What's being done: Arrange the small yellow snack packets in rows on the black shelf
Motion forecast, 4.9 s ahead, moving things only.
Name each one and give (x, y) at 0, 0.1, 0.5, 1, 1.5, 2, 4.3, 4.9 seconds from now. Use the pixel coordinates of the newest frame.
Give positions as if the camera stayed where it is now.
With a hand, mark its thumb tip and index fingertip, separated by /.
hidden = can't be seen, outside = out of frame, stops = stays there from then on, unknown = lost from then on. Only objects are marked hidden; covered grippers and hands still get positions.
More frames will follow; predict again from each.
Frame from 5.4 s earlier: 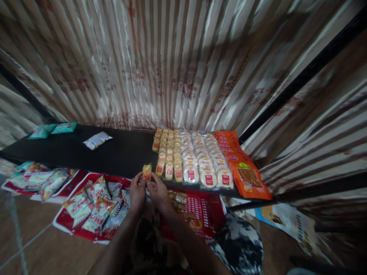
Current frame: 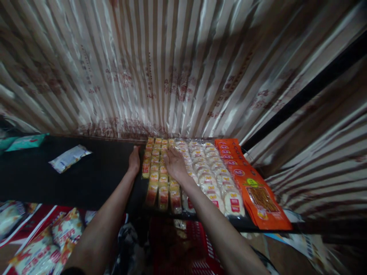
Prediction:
right hand: (166, 156)/(166, 151) (166, 158)/(166, 151) (176, 175)/(173, 165) (174, 210)/(178, 192) (171, 205)/(179, 190) (169, 198)/(175, 182) (181, 247)/(178, 241) (182, 246)/(178, 237)

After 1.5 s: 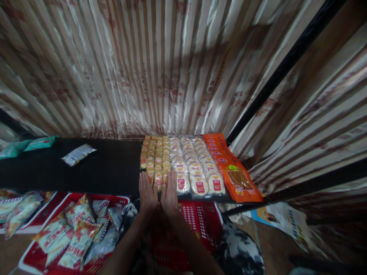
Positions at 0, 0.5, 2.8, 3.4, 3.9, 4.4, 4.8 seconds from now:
small yellow snack packet: hidden hidden hidden hidden (167, 221) (160, 214) (152, 207)
left hand: (154, 184)/(146, 174) (154, 182)/(146, 172) (172, 227)/(173, 227) (170, 233)/(168, 228) (166, 231)/(164, 221) (159, 225)/(155, 215) (151, 217)/(147, 205)
right hand: (165, 186)/(171, 173) (163, 181)/(167, 168) (176, 224)/(173, 221) (175, 222)/(173, 216) (172, 226)/(173, 218) (167, 225)/(164, 220) (159, 219)/(156, 210)

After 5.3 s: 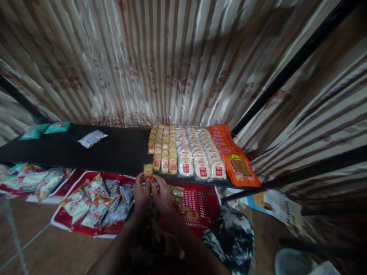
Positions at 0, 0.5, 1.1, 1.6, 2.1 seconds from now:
small yellow snack packet: (148, 172) (144, 161) (147, 155) (149, 153) (150, 153)
left hand: (148, 179)/(146, 174) (143, 169)/(141, 164) (144, 163)/(144, 157) (145, 161)/(147, 155) (146, 159)/(147, 154)
right hand: (154, 184)/(151, 176) (145, 173)/(143, 167) (144, 165)/(146, 159) unknown

